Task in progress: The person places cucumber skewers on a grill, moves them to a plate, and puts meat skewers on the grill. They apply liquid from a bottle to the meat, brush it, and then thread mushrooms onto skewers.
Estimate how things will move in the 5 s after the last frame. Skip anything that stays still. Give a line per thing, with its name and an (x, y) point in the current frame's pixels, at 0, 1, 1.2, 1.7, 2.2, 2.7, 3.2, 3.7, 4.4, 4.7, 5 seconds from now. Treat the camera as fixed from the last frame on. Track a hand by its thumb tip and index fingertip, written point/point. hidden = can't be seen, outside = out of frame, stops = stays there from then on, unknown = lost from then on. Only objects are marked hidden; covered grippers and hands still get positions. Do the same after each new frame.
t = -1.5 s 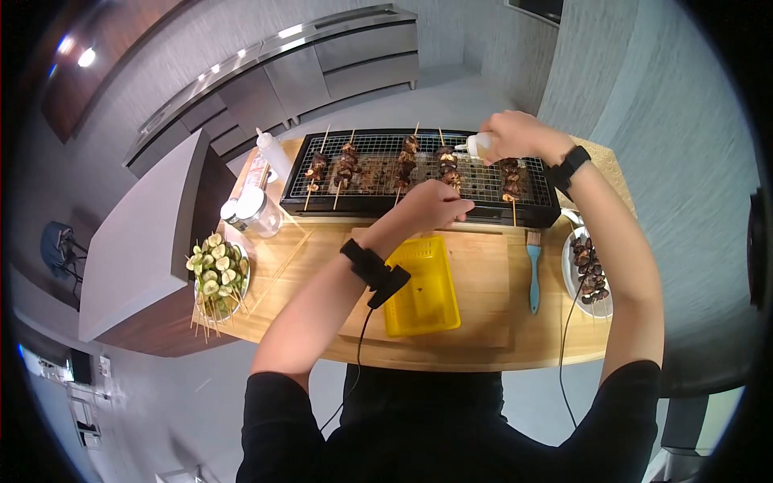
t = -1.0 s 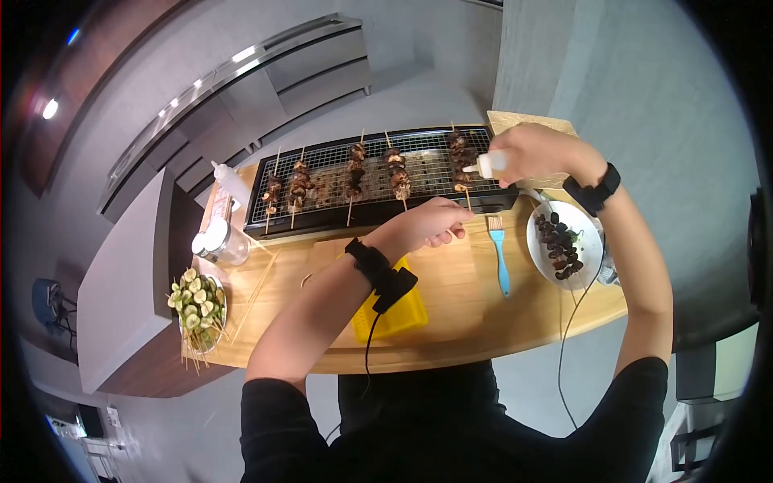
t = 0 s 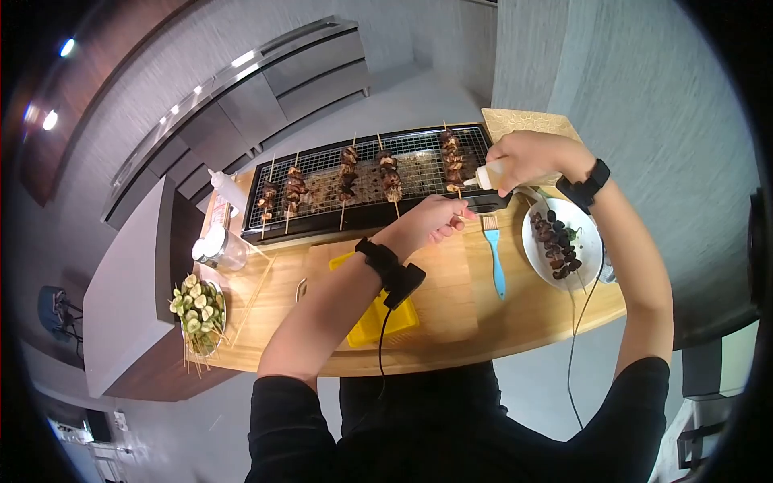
squeeze bottle of yellow oil: (498, 174) (499, 162) (492, 166) (472, 136) (480, 165) (435, 127) (238, 166) (205, 199) (224, 213) stops
left hand: (466, 203)/(470, 218) (460, 195)/(475, 211) (457, 197)/(471, 212) (469, 209)/(475, 219) (486, 231)/(490, 242) (386, 228)/(401, 237) (264, 230)/(272, 246) (250, 229)/(256, 245) (253, 231)/(259, 243) (246, 233)/(253, 245) (239, 235)/(247, 247)
right hand: (507, 195)/(496, 170) (507, 184)/(501, 159) (501, 187)/(495, 163) (480, 155)/(477, 134) (492, 183)/(484, 162) (436, 147)/(435, 120) (220, 164)/(227, 143) (193, 199)/(199, 184) (217, 216)/(219, 200) (221, 218)/(222, 202) (211, 214)/(213, 190)

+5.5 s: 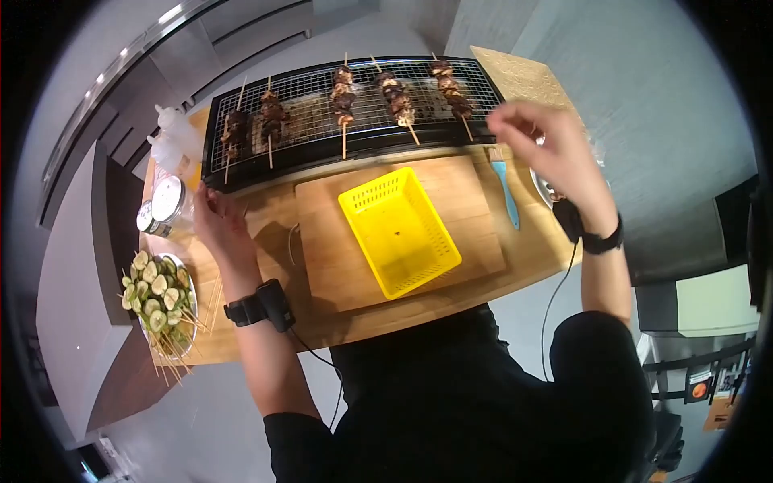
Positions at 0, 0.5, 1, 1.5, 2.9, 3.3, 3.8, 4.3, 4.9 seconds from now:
light blue basting brush: (505, 187) (505, 187) (507, 190) (508, 138) (243, 105) (232, 112) (242, 105) (243, 91) (240, 88)
left hand: (199, 182)/(210, 197) (213, 180)/(215, 189) (223, 179)/(223, 188) (222, 174)/(237, 188) (224, 172)/(237, 180) (226, 171)/(237, 182) (226, 172)/(238, 180) (226, 171)/(239, 182) (225, 169)/(243, 177)
right hand: (499, 128)/(500, 124) (512, 200)/(514, 183) (506, 196)/(512, 187) (528, 152)/(507, 147) (255, 88)/(250, 91) (238, 100)/(236, 102) (249, 91)/(247, 94) (250, 84)/(248, 88) (251, 73)/(246, 77)

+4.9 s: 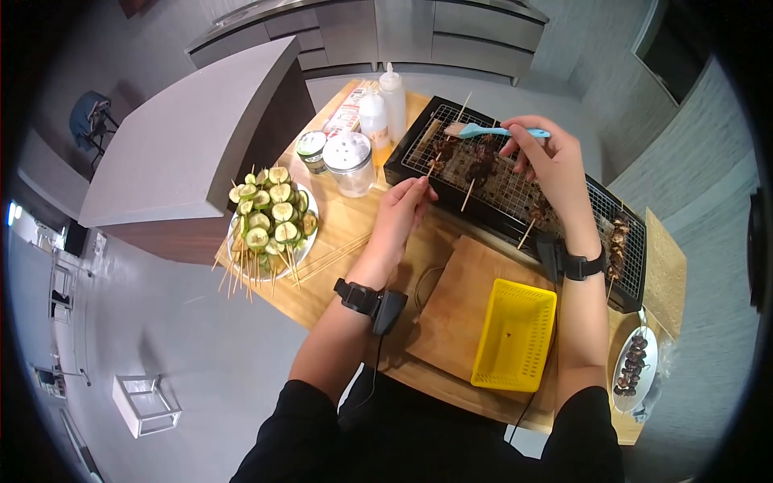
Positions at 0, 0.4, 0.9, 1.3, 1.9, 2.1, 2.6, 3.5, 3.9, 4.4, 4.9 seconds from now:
light blue basting brush: (493, 130) (482, 146) (483, 135) (484, 137) (544, 173) (584, 141) (542, 152) (521, 165) (522, 147) (529, 154) (536, 158)
left hand: (423, 177)/(433, 196) (423, 178)/(435, 197) (424, 180)/(432, 199) (414, 174)/(426, 198) (462, 199)/(470, 217) (465, 203)/(472, 218) (457, 199)/(462, 215) stops
right hand: (514, 130)/(504, 127) (499, 143)/(490, 143) (499, 137)/(491, 133) (498, 137)/(491, 135) (567, 168)/(555, 166) (610, 142)/(595, 133) (565, 156)/(552, 150) (541, 164)/(529, 161) (539, 156)/(528, 148) (547, 154)/(535, 149) (566, 155)/(548, 153)

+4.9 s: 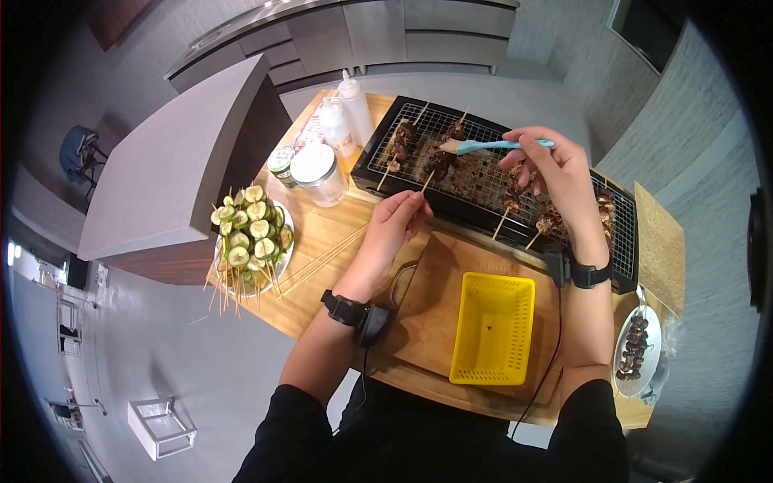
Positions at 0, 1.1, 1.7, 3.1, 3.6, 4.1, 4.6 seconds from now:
light blue basting brush: (494, 145) (485, 139) (486, 143) (507, 133) (480, 159) (480, 153) (485, 150)
right hand: (524, 137)/(507, 138) (505, 145)/(494, 139) (507, 144)/(497, 139) (533, 133)/(520, 129) (500, 157)/(488, 155) (502, 154)/(492, 149) (508, 148)/(496, 144)

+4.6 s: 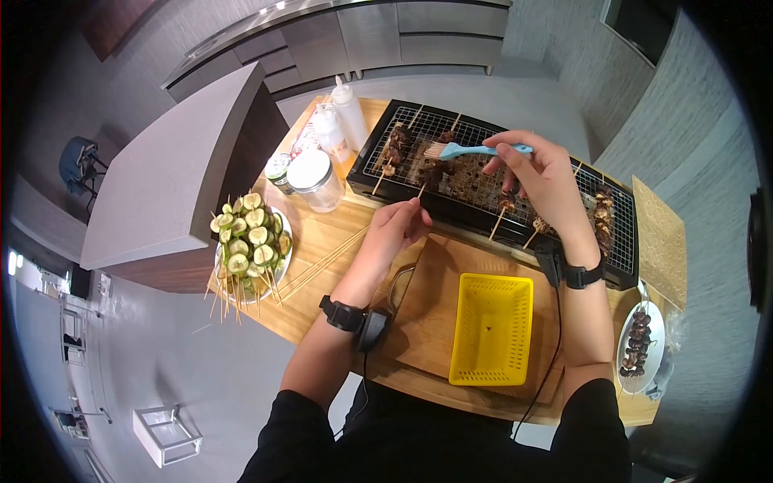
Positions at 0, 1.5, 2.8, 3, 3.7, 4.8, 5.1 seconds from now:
light blue basting brush: (477, 150) (461, 167) (486, 154) (551, 134) (588, 177) (534, 175) (537, 158)
meat skewer: (510, 191) (510, 191) (510, 191) (510, 191) (527, 181) (495, 174) (494, 174)
left hand: (416, 200)/(427, 222) (412, 196)/(414, 219) (421, 207)/(425, 227) (434, 224)/(438, 239) (501, 232)/(492, 251) (489, 224)/(482, 251) (489, 225)/(481, 250)
right hand: (500, 148)/(488, 144) (484, 159)/(474, 157) (509, 148)/(498, 147) (582, 132)/(567, 128) (606, 171)/(596, 167) (555, 169)/(546, 166) (557, 161)/(548, 154)

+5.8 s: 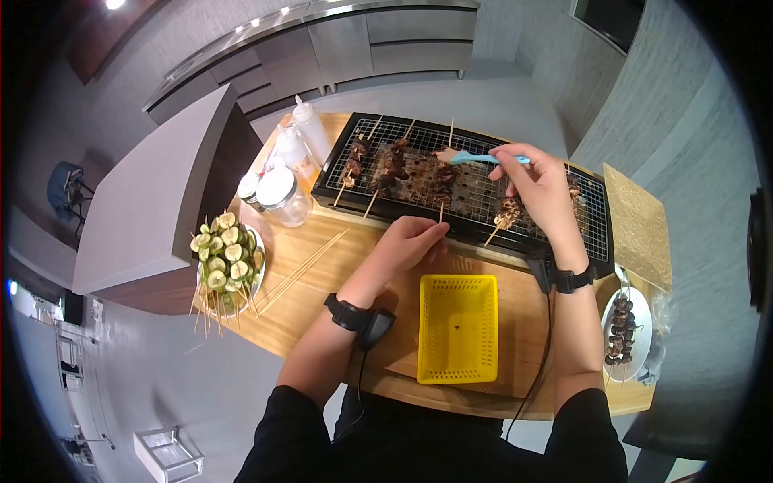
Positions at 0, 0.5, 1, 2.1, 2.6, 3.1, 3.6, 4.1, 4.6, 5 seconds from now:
light blue basting brush: (481, 157) (477, 172) (487, 167) (480, 189) (475, 190) (482, 163) (487, 157) (508, 139) (495, 162) (491, 172)
meat skewer: (446, 175) (445, 175) (446, 176) (446, 175) (447, 174) (446, 175) (446, 175) (456, 163) (453, 173) (453, 173)
left hand: (447, 226)/(440, 252) (446, 226)/(440, 251) (446, 227)/(441, 251) (446, 227)/(441, 250) (447, 226)/(440, 251) (447, 226)/(441, 251) (446, 224)/(441, 249) (440, 212)/(444, 242) (442, 219)/(445, 248) (442, 219)/(445, 247)
right hand: (502, 158)/(494, 153) (498, 169)/(490, 167) (508, 165)/(499, 164) (500, 180)/(492, 178) (497, 180)/(488, 179) (505, 157)/(496, 155) (510, 152)/(501, 149) (537, 139)/(526, 134) (517, 156)/(507, 155) (512, 166)/(503, 165)

